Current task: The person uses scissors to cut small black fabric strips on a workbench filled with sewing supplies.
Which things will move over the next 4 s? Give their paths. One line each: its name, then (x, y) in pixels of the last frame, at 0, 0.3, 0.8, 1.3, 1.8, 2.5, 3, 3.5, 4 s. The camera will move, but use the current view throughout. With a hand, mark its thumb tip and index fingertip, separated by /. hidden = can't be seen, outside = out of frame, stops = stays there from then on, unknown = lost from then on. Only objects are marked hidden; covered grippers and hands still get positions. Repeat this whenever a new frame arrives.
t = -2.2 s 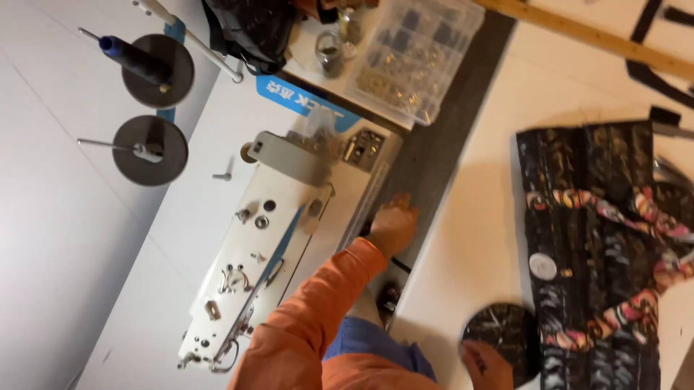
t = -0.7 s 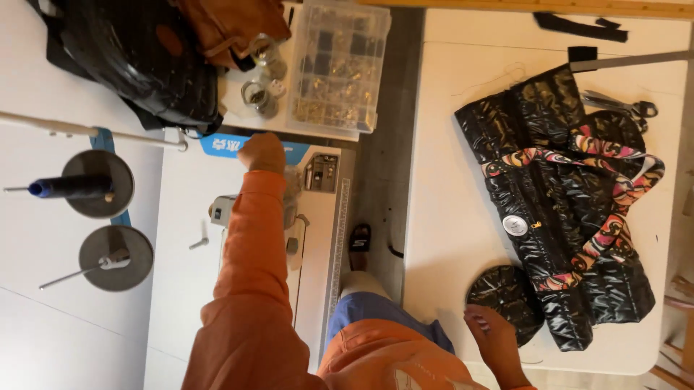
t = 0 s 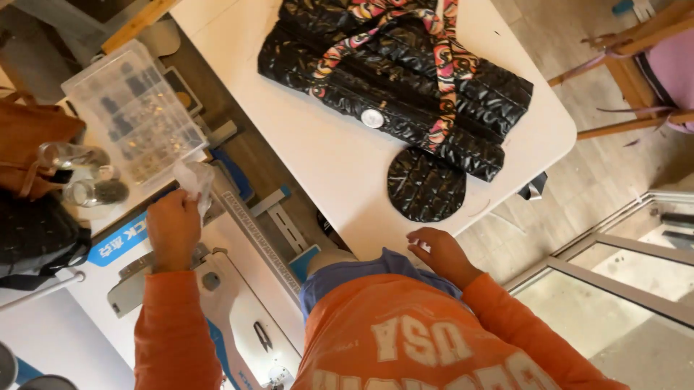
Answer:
small clear plastic bag of metal hardware: (195, 182) (354, 197) (423, 216) (409, 210) (396, 200) (398, 209) (403, 208) (403, 208) (407, 213)
small metal rings: hidden hidden hidden hidden hidden hidden (415, 223) (425, 223) (433, 222)
left hand: (191, 197)/(191, 205) (339, 196)/(339, 199) (409, 207)/(409, 213) (389, 211)/(388, 208) (387, 221)/(381, 198) (384, 215)/(389, 198) (400, 214)/(403, 205) (392, 210)/(394, 200) (398, 208)/(406, 203)
right hand: (410, 244)/(408, 236) (401, 243)/(398, 230) (435, 226)/(434, 227) (428, 224)/(423, 219) (395, 210)/(397, 215) (410, 216)/(405, 219) (413, 221)/(405, 223) (424, 224)/(419, 214) (433, 217)/(431, 218)

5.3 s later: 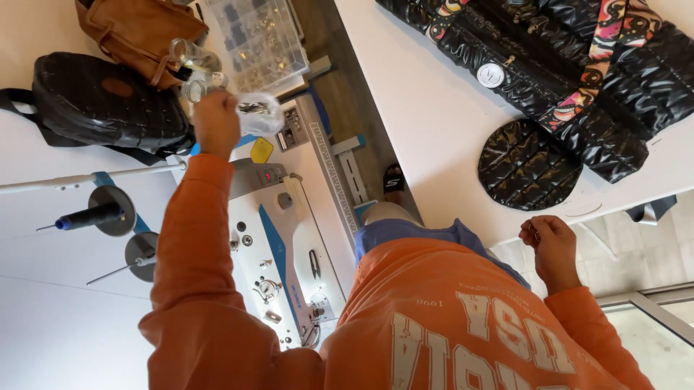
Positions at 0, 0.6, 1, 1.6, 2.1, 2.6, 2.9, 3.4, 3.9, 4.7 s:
small metal rings: (534, 233) (518, 228) hidden hidden hidden hidden hidden hidden hidden hidden
left hand: (231, 100)/(234, 109) (188, 186)/(200, 175) (201, 191)/(200, 186) (252, 180)/(250, 170) (517, 256)/(539, 275) (616, 287)/(619, 320) outside outside outside outside
right hand: (535, 220)/(532, 225) (520, 217)/(515, 219) (516, 221)/(511, 223) (538, 241)/(532, 239) (526, 308)/(520, 287) (637, 364)/(636, 342) outside outside outside outside

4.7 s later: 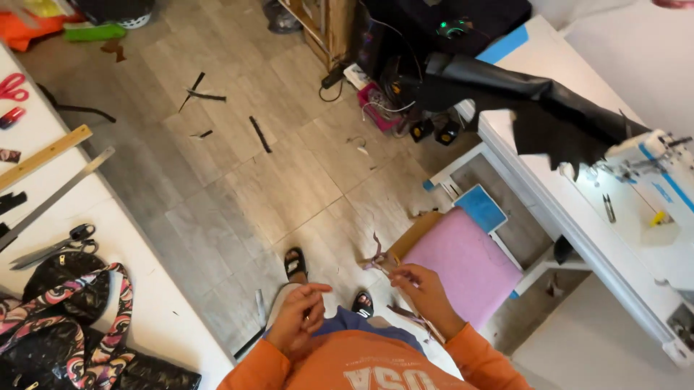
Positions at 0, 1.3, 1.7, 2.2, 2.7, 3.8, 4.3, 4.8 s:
left hand: (321, 293)/(329, 290) (216, 158)/(221, 157) (164, 163)/(168, 162) (86, 204)/(91, 205) (61, 197)/(67, 196) (30, 220)/(12, 229) (19, 243)/(12, 257) (29, 237)/(21, 247)
right hand: (394, 277)/(390, 276) (260, 89)/(260, 93) (185, 85)/(188, 90) (102, 111)/(110, 118) (70, 101)/(79, 108) (72, 140)/(79, 144) (75, 132)/(81, 137) (74, 124)/(79, 128)

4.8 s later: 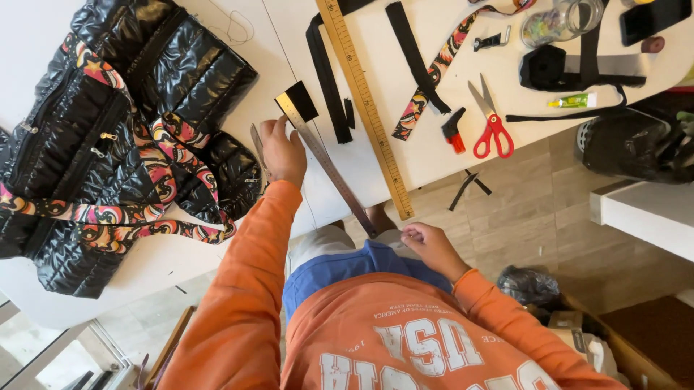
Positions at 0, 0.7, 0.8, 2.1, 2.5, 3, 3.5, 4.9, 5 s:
steel ruler: (326, 166) (326, 166) (326, 166) (333, 177) (370, 160) (405, 168) (414, 167) (356, 128) (340, 139)
black fabric square: (299, 102) (299, 102) (299, 102) (304, 123) (304, 121) (307, 119) (307, 122) (222, 163) (211, 185)
left hand: (295, 134)/(286, 119) (291, 114)/(274, 102) (292, 115)/(274, 103) (295, 131)/(280, 114) (305, 132)/(281, 121) (310, 128)/(292, 123) (304, 129)/(292, 128) (213, 182)/(213, 178) (202, 202)/(205, 202)
right hand: (403, 240)/(402, 231) (403, 240)/(401, 231) (398, 248)/(395, 238) (365, 224)/(368, 230) (395, 230)/(394, 237) (428, 242)/(425, 245) (440, 242)/(438, 248) (388, 209)/(393, 220) (376, 201)/(383, 204)

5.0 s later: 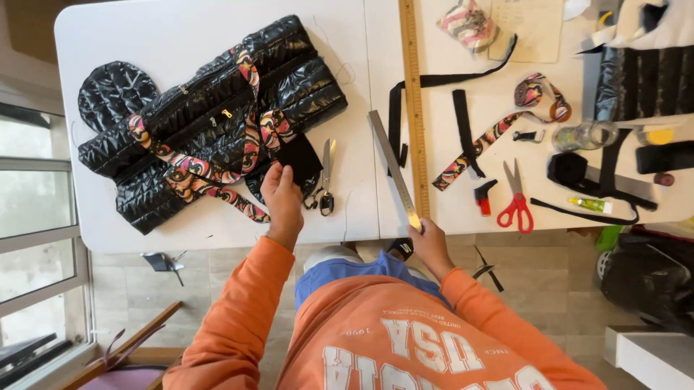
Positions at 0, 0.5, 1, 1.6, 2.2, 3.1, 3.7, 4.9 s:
steel ruler: (395, 170) (383, 157) stops
black fabric square: (298, 159) (289, 193) (277, 193) (300, 194) (344, 246) (264, 328) (267, 313) (277, 374)
large black-handled tailor scissors: (324, 182) (324, 182) (331, 159) (409, 242) (413, 256) (362, 297) (385, 287) (358, 341)
left hand: (287, 169)/(290, 169) (271, 205)/(276, 200) (260, 207)/(266, 196) (282, 205)/(288, 192) (331, 268)/(331, 257) (267, 327)/(254, 318) (265, 313)/(253, 309) (278, 356)/(274, 360)
right hand: (410, 226)/(415, 231) (361, 201)/(364, 187) (323, 165)/(337, 154) (400, 219)/(387, 222) (401, 259)/(397, 265) (340, 292)/(337, 295) (378, 319)/(362, 301) outside/(344, 363)

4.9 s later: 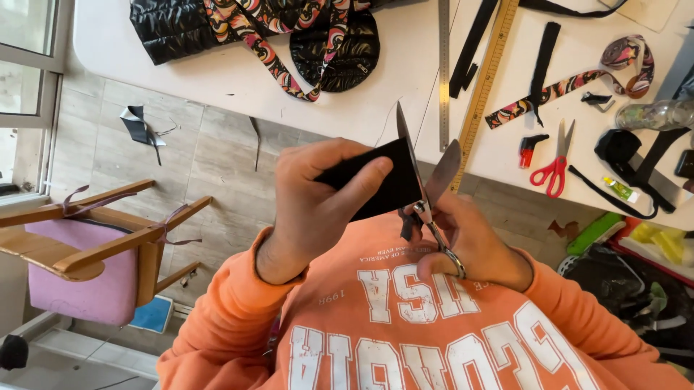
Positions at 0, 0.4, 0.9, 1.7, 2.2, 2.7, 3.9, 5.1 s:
black fabric square: (377, 179) (374, 189) (366, 190) (368, 184) (368, 182) (374, 183) (361, 170) (378, 151)
large black-handled tailor scissors: (424, 206) (415, 205) (410, 206) (410, 204) (410, 202) (412, 197) (411, 186) (497, 125)
left hand: (385, 159)/(379, 162) (381, 168)/(376, 176) (374, 171)/(369, 179) (374, 167)/(370, 175) (373, 164)/(368, 174) (382, 167)/(375, 174) (365, 151)/(362, 156) (354, 157)/(344, 195)
right hand: (421, 286)/(408, 220) (397, 257)/(410, 227) (390, 241)/(406, 228) (394, 228)/(399, 218) (392, 226)/(399, 216) (391, 218)/(399, 211) (395, 218)/(400, 204) (440, 164)/(449, 137)

